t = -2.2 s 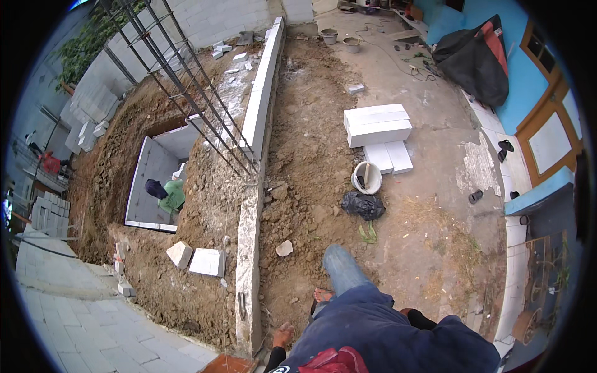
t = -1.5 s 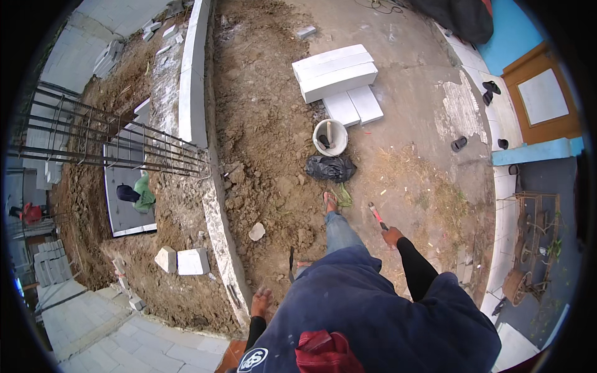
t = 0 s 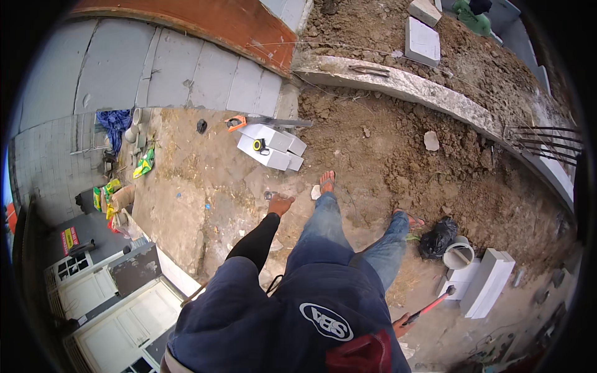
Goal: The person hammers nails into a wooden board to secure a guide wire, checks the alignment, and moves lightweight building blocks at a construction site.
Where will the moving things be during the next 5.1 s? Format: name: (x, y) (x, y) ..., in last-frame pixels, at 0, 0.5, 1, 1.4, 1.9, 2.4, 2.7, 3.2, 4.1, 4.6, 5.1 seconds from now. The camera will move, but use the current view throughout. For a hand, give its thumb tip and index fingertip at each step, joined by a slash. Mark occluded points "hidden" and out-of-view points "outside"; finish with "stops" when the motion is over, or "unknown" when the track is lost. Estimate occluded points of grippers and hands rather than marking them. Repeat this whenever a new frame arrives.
red-handled hammer: (429, 307) (357, 265) (350, 259) (326, 206) (351, 237) (357, 247) (356, 252) (364, 270) (383, 300) (419, 311) (430, 297)
yellow and black tape measure: (259, 145) (259, 145) (255, 144) (306, 216) hidden hidden hidden hidden (367, 308) (413, 316) hidden
short white building block: (261, 153) (261, 153) (261, 153) (261, 153) (252, 151) (256, 158) (257, 160) (264, 178) (328, 163) (448, 157) (501, 179)
left hand: (291, 198)/(281, 198) (263, 154)/(250, 145) (266, 150)/(255, 143) (309, 211)/(316, 217) (270, 151)/(249, 161) (269, 157)/(244, 168) (265, 154)/(246, 170) (258, 172)/(262, 176) (330, 150)/(332, 156) (467, 143)/(460, 153) (522, 166)/(512, 175)
right hand: (412, 306)/(405, 313) (349, 274)/(353, 275) (340, 268)/(343, 270) (307, 221)/(322, 209) (334, 252)/(346, 249) (338, 260)/(353, 260) (338, 265)/(353, 265) (342, 278)/(354, 283) (374, 297)/(372, 298) (417, 305)/(411, 308) (433, 291)/(422, 291)

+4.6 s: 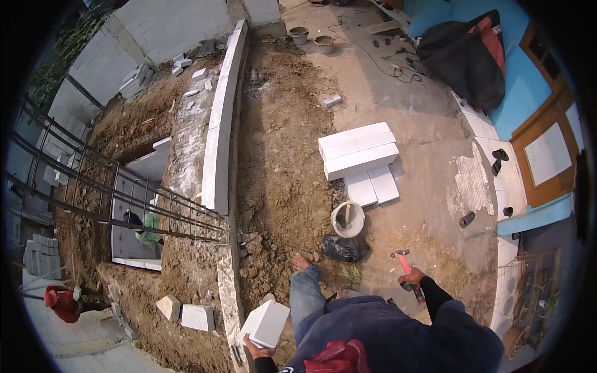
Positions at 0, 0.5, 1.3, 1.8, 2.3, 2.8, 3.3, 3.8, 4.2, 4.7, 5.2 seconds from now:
red-handled hammer: (406, 267) (384, 272) (360, 215) (357, 220) (350, 236) (345, 209) (340, 173) (341, 147) (346, 134) stops
short white building block: (264, 325) (253, 262) (246, 240) (260, 244) (259, 218) (251, 194) (242, 209) (251, 177) (255, 153) (236, 135) (233, 126)
left hand: (245, 332)/(256, 324) (229, 266)/(243, 264) (225, 233)/(237, 244) (241, 235)/(248, 249) (242, 223)/(252, 233) (235, 202)/(246, 211) (228, 211)/(238, 222) (234, 169)/(241, 187) (236, 142)/(246, 158) (221, 130)/(226, 145) (233, 135)/(216, 139)
right hand: (398, 279)/(406, 275) (376, 284)/(380, 290) (349, 232)/(353, 236) (348, 232)/(352, 237) (350, 259)/(355, 261) (348, 229)/(354, 235) (343, 189)/(344, 191) (345, 166)/(347, 168) (338, 155)/(342, 162) (334, 171)/(344, 182) (349, 176)/(354, 178)

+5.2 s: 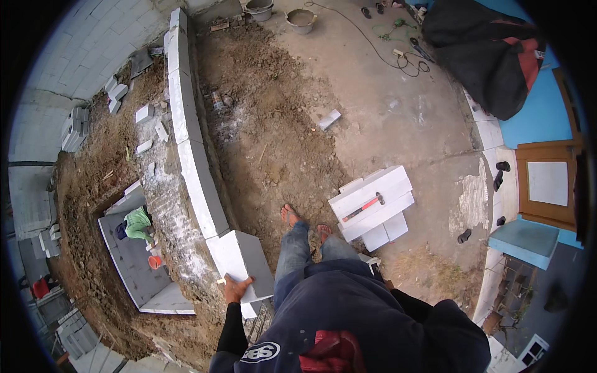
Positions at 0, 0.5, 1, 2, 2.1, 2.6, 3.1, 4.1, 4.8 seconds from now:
short white building block: (244, 265) (252, 263) (247, 261) (255, 266) (253, 265) (248, 256) (241, 250) stops
left hand: (252, 280)/(228, 275) (263, 282)/(242, 283) (261, 277)/(242, 283) (264, 278)/(243, 280) (264, 277)/(242, 279) (257, 272)/(234, 272) (251, 267)/(229, 265) (246, 275)/(236, 276) (242, 273)/(235, 272)
right hand: (374, 284)/(377, 279) (364, 268)/(367, 262) (364, 214)/(367, 203) (382, 215)/(384, 208) (380, 219)/(382, 212) (370, 253)/(371, 249) (364, 245)/(367, 240) (357, 232)/(360, 226) (358, 235)/(361, 230)

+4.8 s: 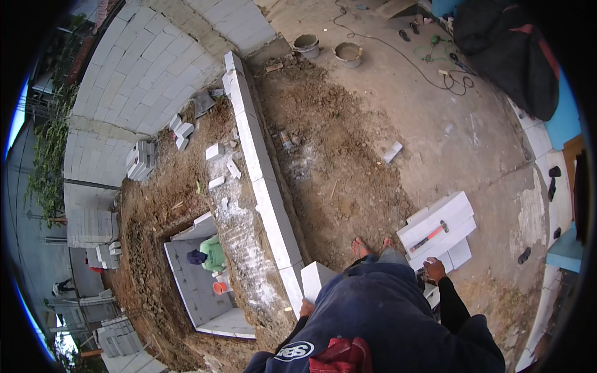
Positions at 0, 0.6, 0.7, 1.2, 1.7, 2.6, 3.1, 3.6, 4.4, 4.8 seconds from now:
short white building block: (316, 281) (316, 280) (315, 281) (316, 281) (316, 280) (314, 280) (315, 281) (316, 280) (312, 272) (311, 265)
left hand: (314, 302)/(306, 301) (312, 302)/(305, 300) (312, 302)/(304, 301) (312, 302)/(304, 301) (313, 301)/(304, 301) (311, 301)/(304, 301) (313, 302)/(304, 302) (311, 299)/(305, 300) (311, 296)/(299, 289) (308, 285)/(291, 272)
right hand: (424, 264)/(427, 259) (424, 261)/(427, 254) (423, 263)/(426, 256) (420, 263)/(423, 259) (420, 264)/(424, 257) (412, 254)/(415, 244) (400, 262)/(400, 260) (403, 264)/(403, 264) (405, 278)/(406, 279) (393, 317)/(398, 308)

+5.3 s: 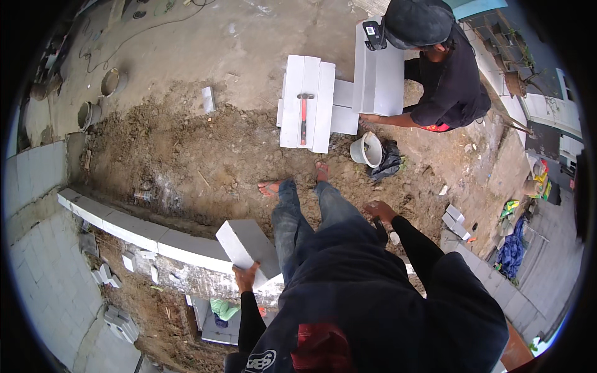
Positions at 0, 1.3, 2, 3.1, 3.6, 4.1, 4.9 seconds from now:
red-handled hammer: (303, 118) (303, 118) (303, 118) (315, 115) (307, 117) (292, 120) (200, 43)
short white building block: (247, 250) (269, 250) (283, 251) (270, 245) (257, 248) (229, 221) (191, 199)
left hand: (258, 263)/(237, 264) (297, 265)/(264, 261) (306, 266)/(275, 268) (286, 259)/(265, 268) (270, 253)/(258, 267) (240, 225)/(232, 242) (196, 195)/(200, 217)
right hand: (364, 208)/(367, 206) (380, 185)/(379, 188) (361, 183)/(362, 183) (335, 127)/(341, 132) (357, 163)/(358, 164) (334, 128)/(345, 133) (255, 44)/(261, 34)

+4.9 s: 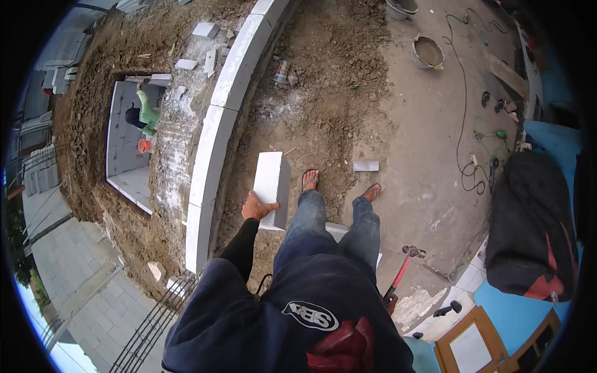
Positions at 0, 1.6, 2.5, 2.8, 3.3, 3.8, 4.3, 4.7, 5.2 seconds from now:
red-handled hammer: (400, 273) (416, 178) (443, 196) (439, 199) (418, 202) (435, 157) (449, 104) (443, 89) (439, 58)
short white building block: (272, 188) (374, 263) (343, 226) (343, 226) (353, 217) (353, 217) (353, 217) hidden hidden
left hand: (277, 207)/(254, 197) (396, 249)/(387, 260) (371, 225)/(359, 239) (370, 224)/(358, 238) (393, 242)/(400, 239) (405, 224)/(387, 229) (394, 141)/(390, 149) (367, 98)/(356, 101) (381, 65)/(362, 74)
right hand: (383, 292)/(390, 292) (428, 187)/(433, 185) (434, 215)/(442, 207) (433, 217)/(441, 209) (422, 214)/(430, 209) (437, 174)/(437, 173) (445, 125)/(446, 129) (440, 110)/(442, 114) (436, 81)/(438, 85)

